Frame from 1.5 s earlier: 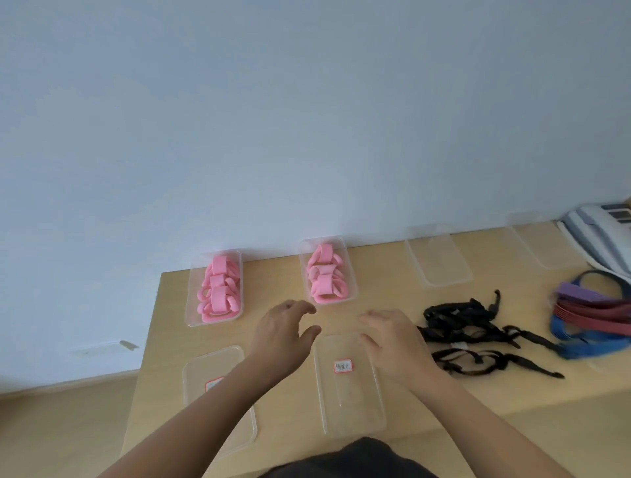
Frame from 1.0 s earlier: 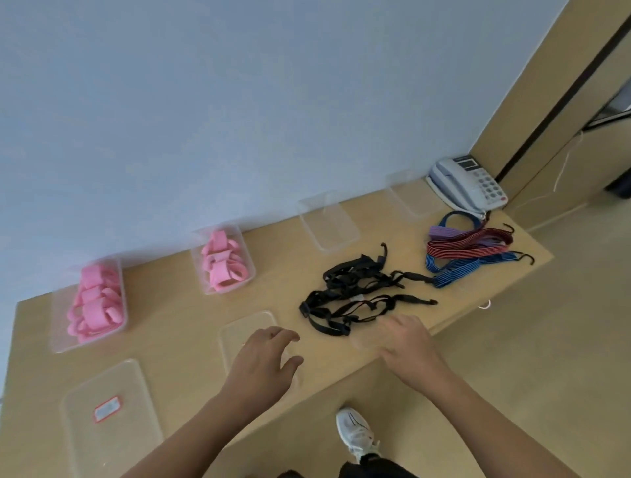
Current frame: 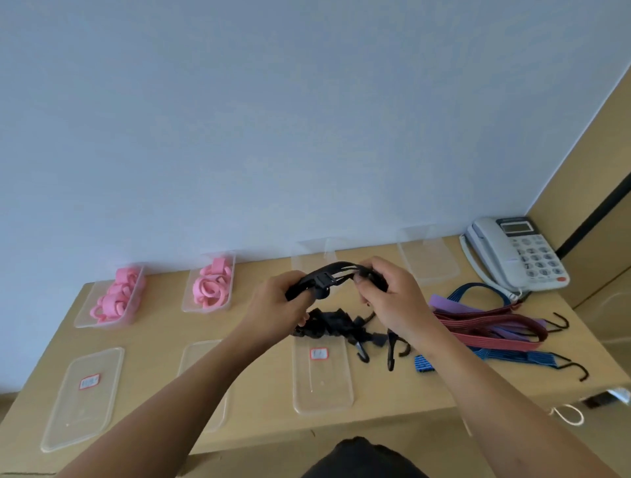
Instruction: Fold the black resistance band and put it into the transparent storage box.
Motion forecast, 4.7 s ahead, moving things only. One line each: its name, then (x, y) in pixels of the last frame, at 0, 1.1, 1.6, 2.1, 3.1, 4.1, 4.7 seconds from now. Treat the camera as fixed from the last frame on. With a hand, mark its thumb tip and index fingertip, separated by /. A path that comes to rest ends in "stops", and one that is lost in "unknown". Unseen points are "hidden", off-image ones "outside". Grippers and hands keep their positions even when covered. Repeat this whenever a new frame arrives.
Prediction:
black resistance band with hooks: (330, 277) (276, 310) (193, 335) (142, 337) (91, 343) (191, 411) (186, 385)
left hand: (310, 293)/(318, 301) (276, 297)/(268, 269) (198, 261)/(197, 242) (153, 281)/(148, 260) (170, 373)/(195, 344) (285, 304)/(290, 314) (246, 304)/(255, 314)
right hand: (355, 277)/(353, 283) (295, 323)/(304, 334) (237, 346)/(228, 372) (201, 365)/(202, 381) (176, 318)/(182, 321) (305, 304)/(286, 275) (245, 270)/(232, 260)

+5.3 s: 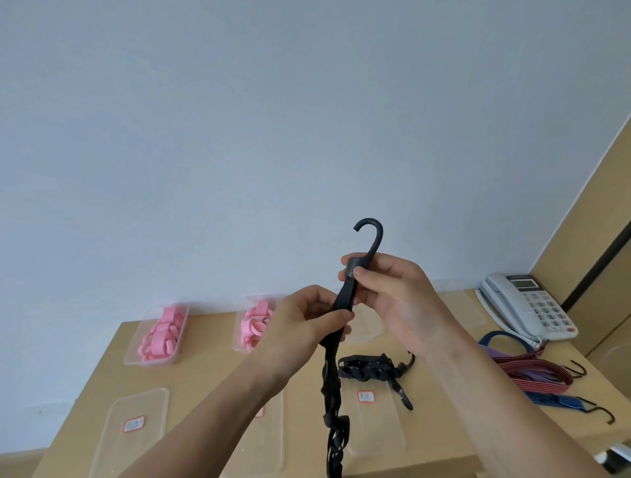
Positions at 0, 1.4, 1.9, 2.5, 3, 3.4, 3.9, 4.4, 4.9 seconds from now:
black resistance band with hooks: (331, 367) (330, 366) (334, 362) (333, 363) (336, 359) (341, 346) (344, 350) (339, 357) (329, 356)
left hand: (344, 315)/(343, 313) (342, 315)/(360, 281) (345, 315)/(360, 332) (328, 282)/(353, 302) (350, 297)/(374, 310) (348, 333)/(364, 341) (335, 309)/(365, 330) (326, 281)/(351, 297) (349, 318)/(361, 317)
right hand: (357, 273)/(345, 267) (343, 300)/(345, 262) (359, 276)/(355, 249) (344, 315)/(333, 302) (337, 331)/(344, 299) (356, 308)/(358, 269) (355, 304)/(351, 271) (332, 328)/(331, 311) (334, 317)/(330, 296)

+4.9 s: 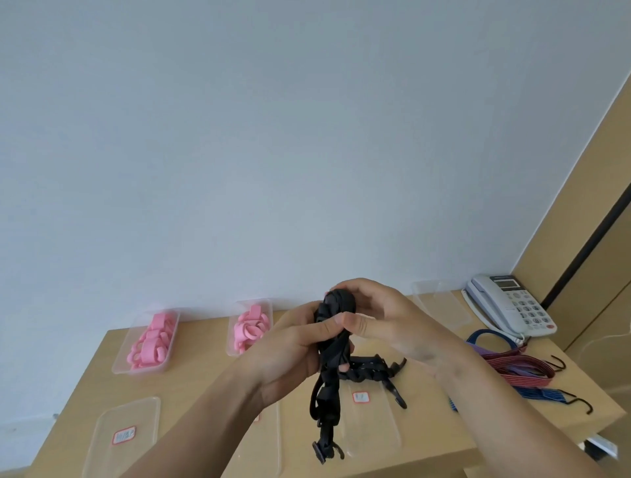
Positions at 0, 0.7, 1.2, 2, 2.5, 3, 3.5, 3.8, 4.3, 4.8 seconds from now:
black resistance band with hooks: (332, 355) (342, 340) (325, 339) (293, 352) (252, 353) (238, 365) (237, 339) (253, 341) (240, 327) (278, 347)
left hand: (351, 317)/(362, 316) (327, 317)/(359, 350) (311, 291)/(350, 312) (293, 289)/(318, 329) (250, 284)/(286, 327) (250, 354)/(264, 318) (241, 365)/(244, 290) (247, 368)/(257, 296) (254, 363)/(255, 338) (280, 383)/(295, 333)
right hand: (336, 317)/(331, 296) (350, 301)/(348, 269) (332, 345)/(328, 308) (302, 342)/(299, 318) (259, 337)/(232, 314) (251, 325)/(244, 301) (237, 332)/(234, 312) (261, 331)/(245, 323) (249, 331)/(244, 311) (280, 341)/(269, 320)

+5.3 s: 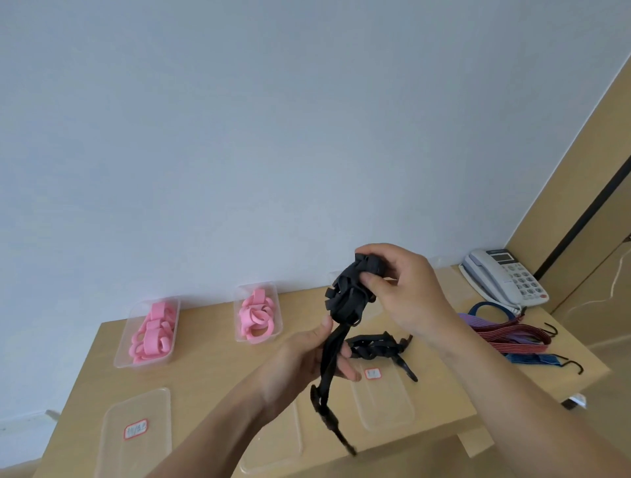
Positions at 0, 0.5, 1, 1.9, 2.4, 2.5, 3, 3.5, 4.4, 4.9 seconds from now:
black resistance band with hooks: (349, 298) (324, 328) (289, 314) (338, 295) (356, 276) (349, 281) (344, 285) (345, 288) stops
black resistance band with hooks: (377, 346) (377, 346) (377, 346) (377, 346) (377, 346) (377, 346) (377, 346) (377, 346) (402, 314) outside
left hand: (330, 314)/(353, 354) (306, 284)/(349, 301) (296, 300)/(307, 299) (346, 298)/(356, 304) (355, 286)/(342, 284) (345, 293)/(334, 289) (336, 300)/(334, 294) (338, 293)/(333, 291) (387, 357)/(385, 315) (549, 446)/(552, 388)
right hand: (363, 275)/(354, 254) (347, 317)/(315, 303) (321, 361)/(320, 332) (329, 315)/(331, 294) (359, 285)/(364, 270) (361, 293)/(361, 275) (347, 291)/(358, 288) (348, 292)/(351, 284) (407, 322)/(407, 320) (544, 429)/(544, 370)

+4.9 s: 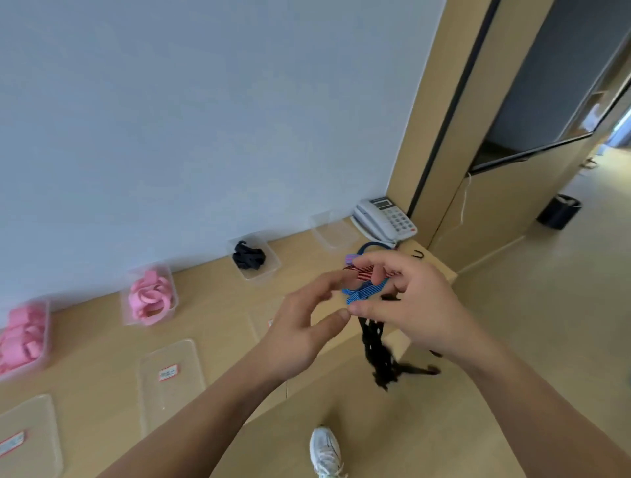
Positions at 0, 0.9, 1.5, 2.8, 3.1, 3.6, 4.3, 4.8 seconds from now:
black resistance band with hooks: (378, 350) (347, 301) (350, 313) (334, 319) (322, 306) (319, 308) (327, 321) (313, 316)
left hand: (354, 317)/(359, 277) (345, 280)/(354, 289) (338, 263)/(346, 261) (301, 261)/(338, 270) (307, 260)/(324, 259) (315, 259)/(317, 270) (302, 277)/(334, 293) (304, 270)/(317, 279)
right hand: (347, 305)/(351, 264) (342, 244)/(348, 241) (343, 278)/(333, 266) (324, 268)/(327, 257) (328, 284)/(325, 278) (325, 284)/(320, 260) (327, 271)/(318, 254) (314, 289)/(315, 253)

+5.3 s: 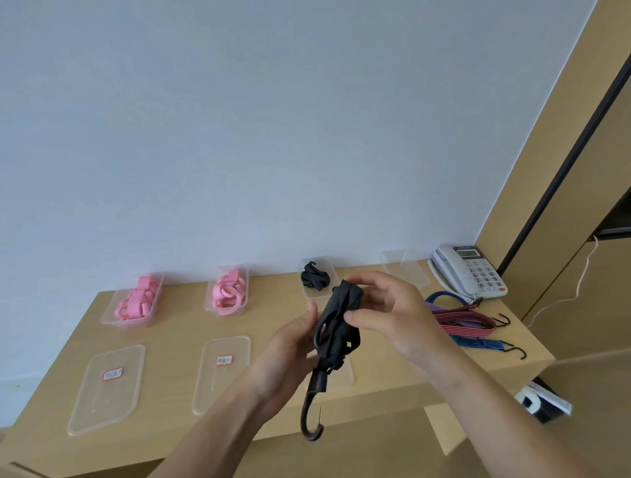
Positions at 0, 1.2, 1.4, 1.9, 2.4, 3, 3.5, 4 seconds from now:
black resistance band with hooks: (335, 330) (276, 345) (287, 325) (313, 283) (316, 271) (318, 283) (315, 287) (316, 288)
left hand: (316, 300)/(353, 312) (279, 312)/(277, 317) (290, 296)/(285, 303) (318, 272)/(318, 274) (306, 255)/(321, 262) (300, 279)/(298, 276) (305, 289)/(306, 278) (308, 302)/(308, 292)
right hand: (347, 316)/(345, 283) (279, 360)/(283, 333) (293, 330)/(295, 311) (320, 289)/(318, 272) (317, 283)/(321, 273) (327, 292)/(323, 281) (324, 293)/(328, 292) (323, 285)/(324, 290)

